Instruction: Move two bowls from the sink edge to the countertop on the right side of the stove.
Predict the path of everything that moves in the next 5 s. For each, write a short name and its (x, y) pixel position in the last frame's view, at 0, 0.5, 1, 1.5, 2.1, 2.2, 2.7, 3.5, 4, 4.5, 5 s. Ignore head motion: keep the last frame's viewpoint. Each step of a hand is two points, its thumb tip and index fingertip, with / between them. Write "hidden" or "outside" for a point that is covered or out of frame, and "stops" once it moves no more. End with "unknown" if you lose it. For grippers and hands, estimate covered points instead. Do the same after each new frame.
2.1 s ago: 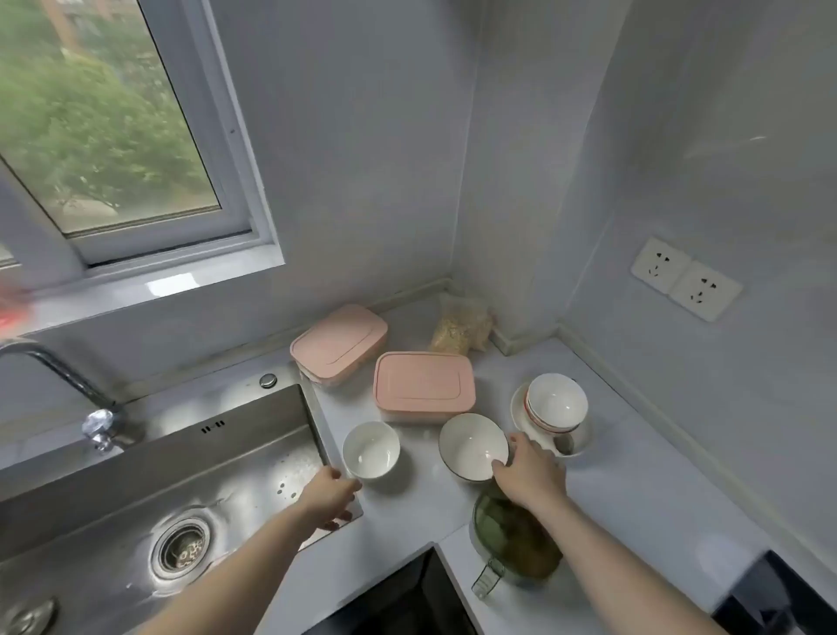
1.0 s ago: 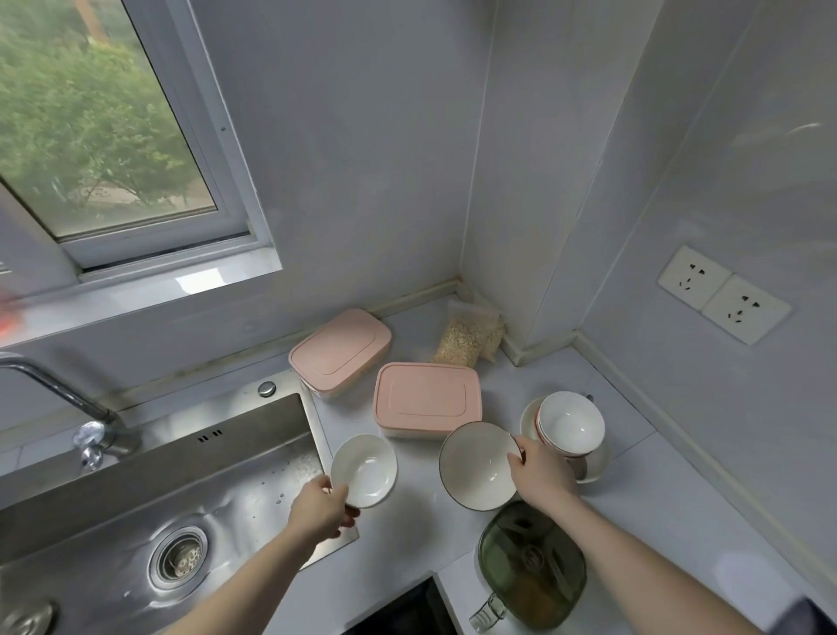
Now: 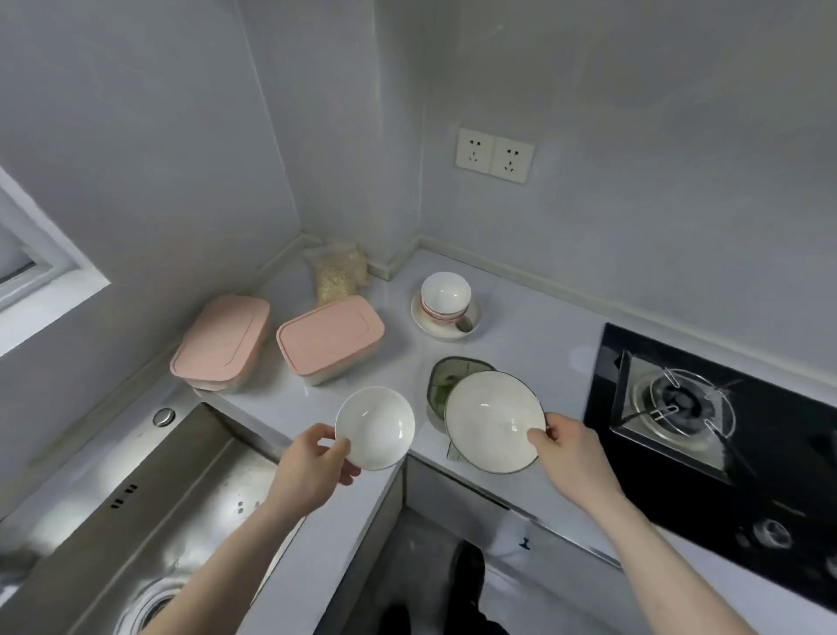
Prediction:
small white bowl: (375, 428) (557, 491) outside outside outside outside outside outside outside stops
large white bowl with dark rim: (496, 422) (714, 567) outside outside outside outside outside outside outside outside outside
left hand: (343, 443)/(346, 445) (517, 494)/(520, 489) outside outside outside outside outside outside outside outside outside
right hand: (536, 435)/(540, 453) (777, 619)/outside outside outside outside outside outside outside outside outside outside

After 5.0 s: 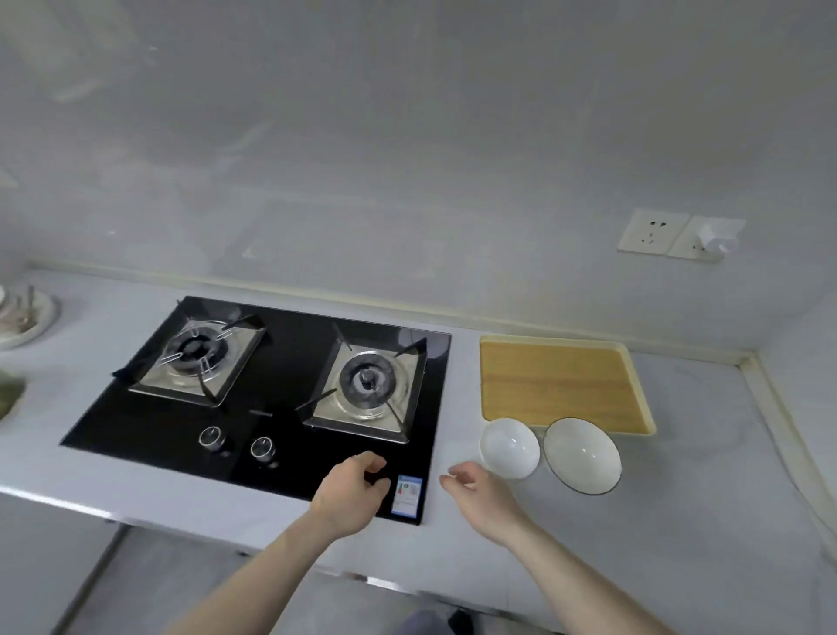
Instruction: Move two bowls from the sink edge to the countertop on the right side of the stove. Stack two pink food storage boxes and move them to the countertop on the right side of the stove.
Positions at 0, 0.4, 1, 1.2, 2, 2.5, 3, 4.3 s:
left hand: (386, 481)/(385, 461) (139, 538)/(148, 507) outside outside outside outside outside outside
right hand: (442, 477)/(446, 476) (215, 501)/(226, 473) outside outside outside outside outside outside

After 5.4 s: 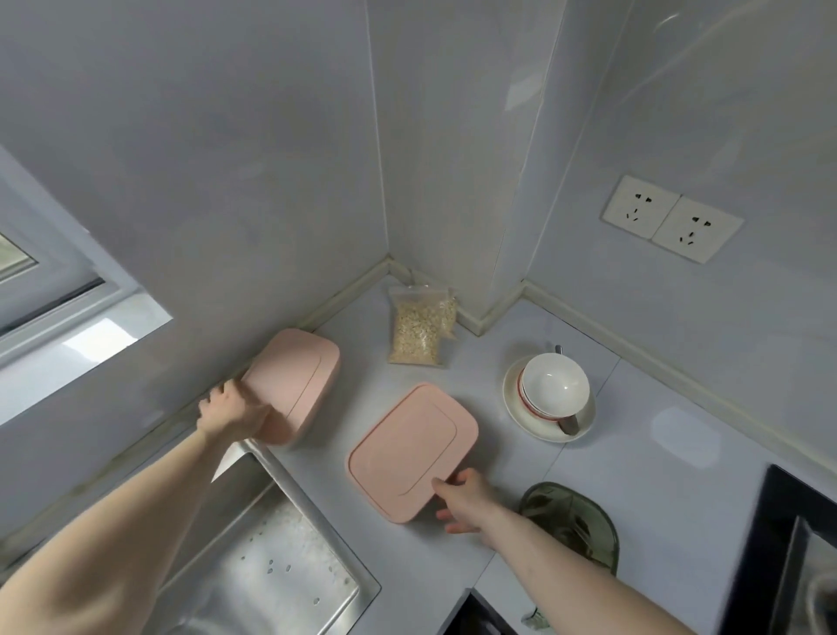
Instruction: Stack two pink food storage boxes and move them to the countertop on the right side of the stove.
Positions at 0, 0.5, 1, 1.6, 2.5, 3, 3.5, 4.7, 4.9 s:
pink-lidded food storage box: (413, 452) (412, 451) (417, 450) (403, 439) (300, 395) (358, 431) (396, 455) (590, 525) outside
pink-lidded food storage box: (290, 384) (294, 405) (242, 459) (242, 459) (242, 459) (246, 434) hidden hidden hidden
left hand: (264, 404)/(235, 392) (279, 440)/(246, 416) (386, 444)/(383, 414) (351, 441)/(355, 424) (258, 405)/(255, 402) (317, 449)/(311, 443) (363, 463)/(352, 450) (569, 513)/(546, 498) outside/(731, 634)
right hand: (436, 481)/(447, 484) (449, 493)/(442, 494) (445, 499)/(458, 474) (429, 475)/(431, 452) (333, 421)/(350, 402) (387, 422)/(385, 422) (430, 432)/(427, 435) (660, 561)/(616, 562) outside

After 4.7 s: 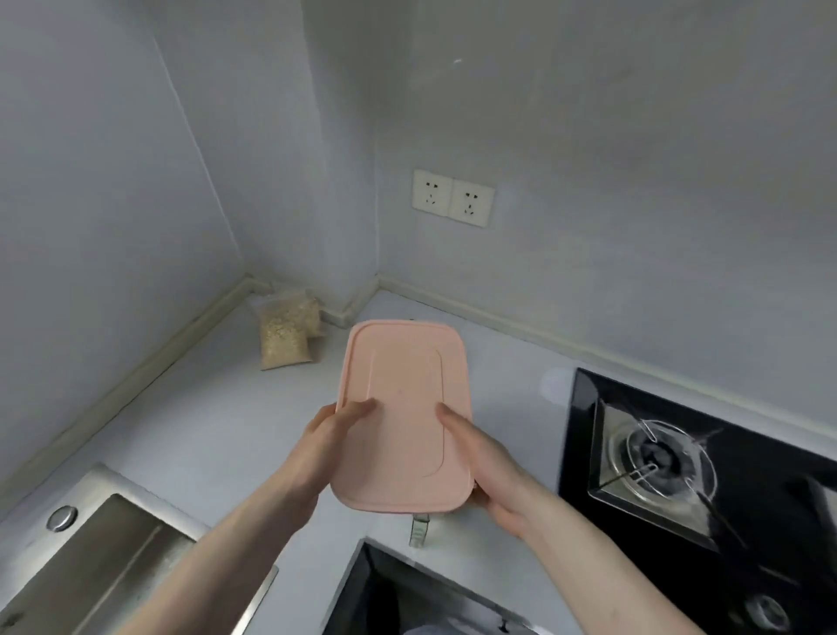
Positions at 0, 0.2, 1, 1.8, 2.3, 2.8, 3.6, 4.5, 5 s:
pink-lidded food storage box: (404, 415) (511, 454) outside outside outside outside outside outside outside
left hand: (371, 400)/(367, 405) (501, 443)/(488, 443) outside outside outside outside outside outside outside
right hand: (440, 413)/(421, 431) (571, 468)/(541, 476) outside outside outside outside outside outside outside

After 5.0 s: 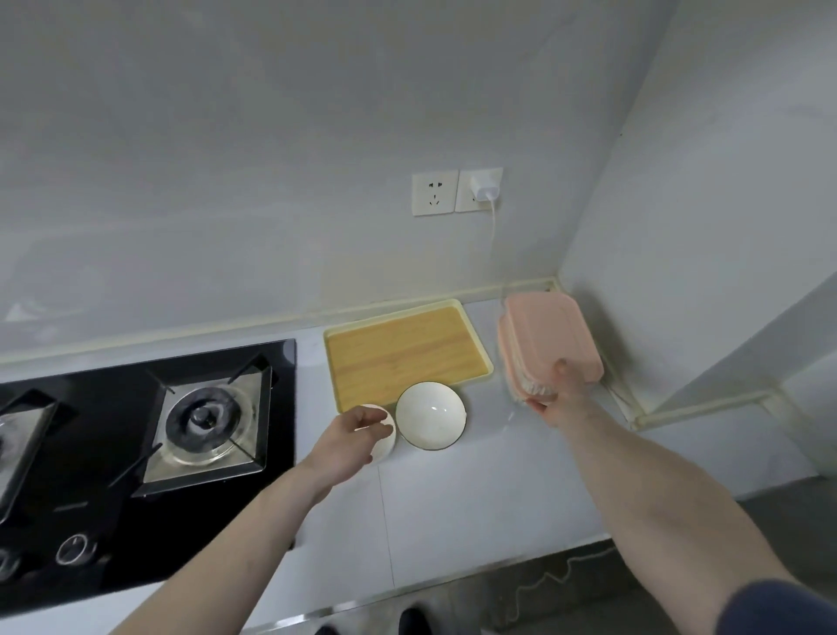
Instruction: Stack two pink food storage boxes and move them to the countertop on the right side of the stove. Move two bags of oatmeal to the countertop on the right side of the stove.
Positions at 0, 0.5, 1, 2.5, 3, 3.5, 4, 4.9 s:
left hand: (387, 423)/(389, 414) (334, 465)/(332, 449) outside unknown
right hand: (556, 358)/(549, 360) (506, 394)/(495, 411) (119, 531)/(111, 516) outside outside outside outside outside

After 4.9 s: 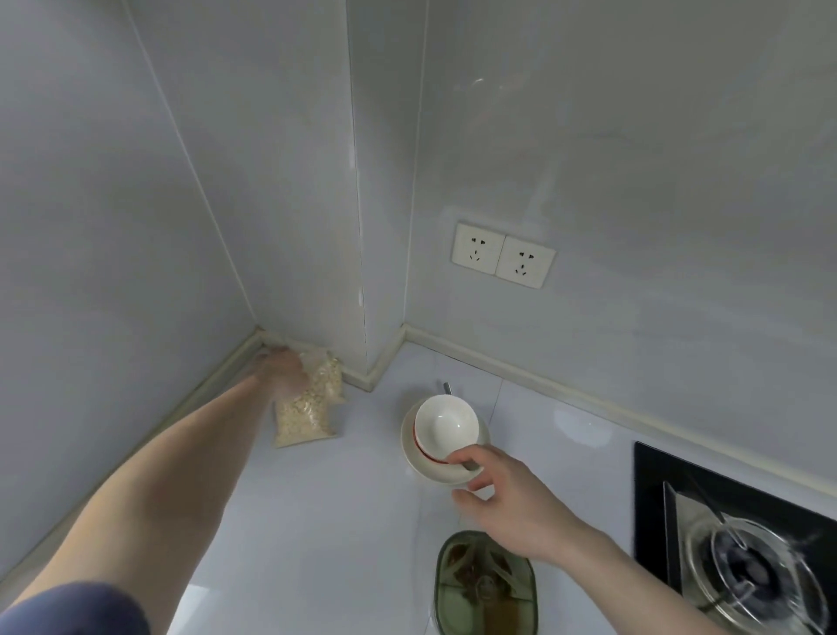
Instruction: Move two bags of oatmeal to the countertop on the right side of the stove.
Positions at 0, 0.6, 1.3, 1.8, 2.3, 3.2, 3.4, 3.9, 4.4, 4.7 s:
clear bag of oatmeal: (302, 408) (302, 407) (356, 460) (386, 440) (406, 459) outside outside outside hidden hidden
clear bag of oatmeal: (330, 378) (330, 378) (330, 378) (330, 378) (319, 383) (567, 555) outside outside outside outside
left hand: (296, 375)/(293, 377) (287, 372)/(289, 382) (339, 422)/(332, 410) (292, 362)/(291, 337) (311, 351)/(314, 354) (579, 515)/(583, 530) outside outside unknown
right hand: (455, 487)/(446, 459) (426, 472)/(418, 450) (365, 427)/(363, 422) (392, 421)/(408, 435) (414, 429)/(426, 448) outside outside unknown

